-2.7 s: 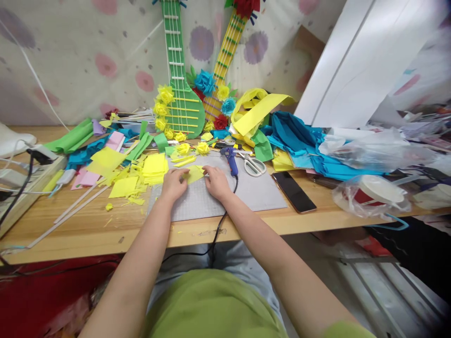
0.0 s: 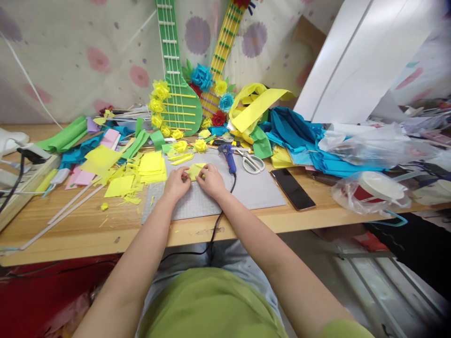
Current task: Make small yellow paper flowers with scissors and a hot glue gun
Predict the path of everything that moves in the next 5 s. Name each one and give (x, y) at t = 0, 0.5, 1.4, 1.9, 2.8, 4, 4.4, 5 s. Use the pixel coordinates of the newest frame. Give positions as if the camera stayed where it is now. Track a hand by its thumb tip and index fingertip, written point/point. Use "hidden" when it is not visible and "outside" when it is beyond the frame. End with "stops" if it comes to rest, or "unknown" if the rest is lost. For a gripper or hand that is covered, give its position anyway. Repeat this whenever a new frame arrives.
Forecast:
left hand: (188, 179)/(189, 170) (191, 178)/(191, 172) (185, 180)/(190, 176) (189, 181)/(190, 174) (197, 179)/(198, 180) (198, 178)/(198, 171) (197, 179)/(197, 179) (199, 180)/(197, 179)
right hand: (197, 177)/(198, 178) (198, 177)/(200, 177) (206, 175)/(203, 173) (202, 179)/(196, 176) (209, 178)/(199, 168) (205, 180)/(202, 171) stops

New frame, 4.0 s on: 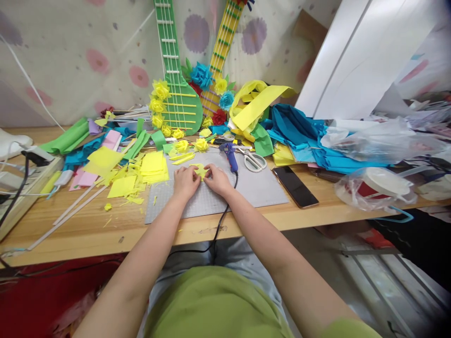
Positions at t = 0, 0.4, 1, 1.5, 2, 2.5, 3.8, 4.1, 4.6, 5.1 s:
left hand: (199, 177)/(199, 170) (199, 178)/(198, 178) (201, 179)/(198, 178) (192, 180)/(198, 178) (192, 179)/(198, 177) (185, 177)/(190, 170) (194, 174)/(192, 167) (194, 173)/(190, 165) (195, 174)/(194, 174) (196, 174)/(196, 174)

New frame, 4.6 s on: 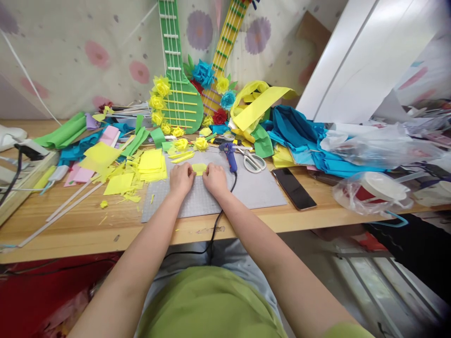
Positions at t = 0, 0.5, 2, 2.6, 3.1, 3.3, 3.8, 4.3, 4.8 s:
left hand: (194, 173)/(193, 173) (195, 173)/(195, 173) (200, 169)/(205, 165) (195, 169)/(196, 165) (191, 174)/(196, 167) (192, 172)/(196, 166) (191, 176)/(193, 168) stops
right hand: (206, 172)/(207, 171) (206, 173)/(207, 171) (211, 174)/(207, 170) (208, 174)/(205, 165) (212, 172)/(205, 168) (211, 173)/(204, 165) (209, 175)/(207, 166) (207, 175)/(207, 166) (207, 173)/(209, 161)

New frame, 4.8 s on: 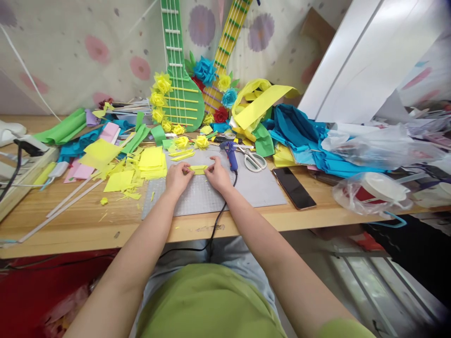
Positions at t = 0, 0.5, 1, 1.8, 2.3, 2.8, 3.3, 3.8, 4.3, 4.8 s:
right hand: (207, 171)/(210, 159) (207, 171)/(210, 160) (207, 170)/(208, 164) (201, 173)/(204, 170) (210, 171)/(205, 167) (209, 171)/(206, 165) (210, 172)/(205, 170) (211, 173)/(206, 171) (205, 172)/(205, 169) (205, 168)/(208, 164)

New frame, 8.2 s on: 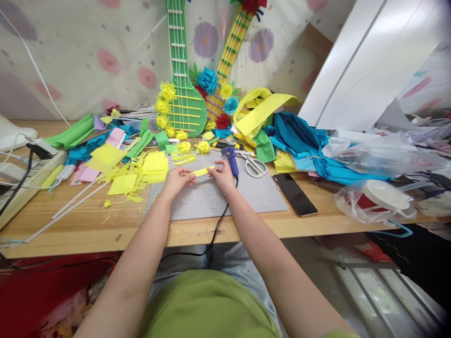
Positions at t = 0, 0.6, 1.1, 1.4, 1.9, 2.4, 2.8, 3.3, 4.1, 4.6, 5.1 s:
folded yellow paper strip: (202, 172) (189, 162) stops
thin yellow paper piece: hidden hidden hidden (157, 161) (157, 161) (157, 160) (159, 148) (203, 174) (200, 175) stops
left hand: (197, 176)/(192, 173) (184, 165)/(176, 159) (153, 162)/(152, 156) (153, 171)/(156, 163) (150, 166)/(154, 162) (153, 163)/(151, 163) (153, 149)/(153, 146) (188, 178)/(192, 179) (189, 179)/(190, 179) (188, 175)/(183, 170) (187, 175)/(183, 168)
right hand: (208, 168)/(215, 164) (207, 170)/(212, 166) (207, 171)/(211, 167) (207, 172)/(210, 167) (208, 172)/(211, 167) (208, 172)/(211, 168) (207, 172)/(211, 166) (213, 179)/(213, 156) (210, 177)/(207, 168) (209, 173)/(211, 165) (208, 172)/(212, 165)

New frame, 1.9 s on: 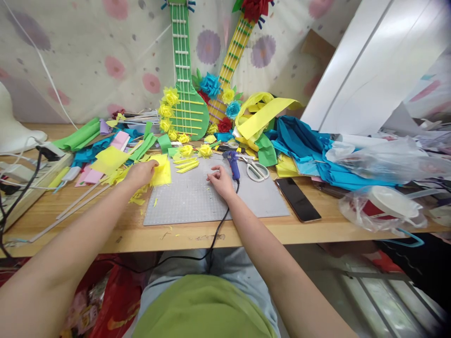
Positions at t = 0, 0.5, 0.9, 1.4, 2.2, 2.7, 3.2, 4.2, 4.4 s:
thin yellow paper piece: (159, 163) (159, 162) (161, 151) (204, 178) (201, 178) stops
left hand: (152, 169)/(156, 165) (155, 166)/(154, 165) (155, 152)/(155, 149) (189, 181)/(193, 182) (189, 182)/(191, 182) (189, 178)/(185, 173) (188, 178)/(184, 171) (188, 177)/(192, 179) (190, 178)/(190, 178)
right hand: (208, 175)/(212, 171) (208, 176)/(212, 171) (208, 175)/(212, 169) (213, 183)/(214, 160) (211, 181)/(208, 172) (210, 176)/(213, 168) (209, 175)/(213, 168) (210, 175)/(210, 174) (207, 173)/(210, 174)

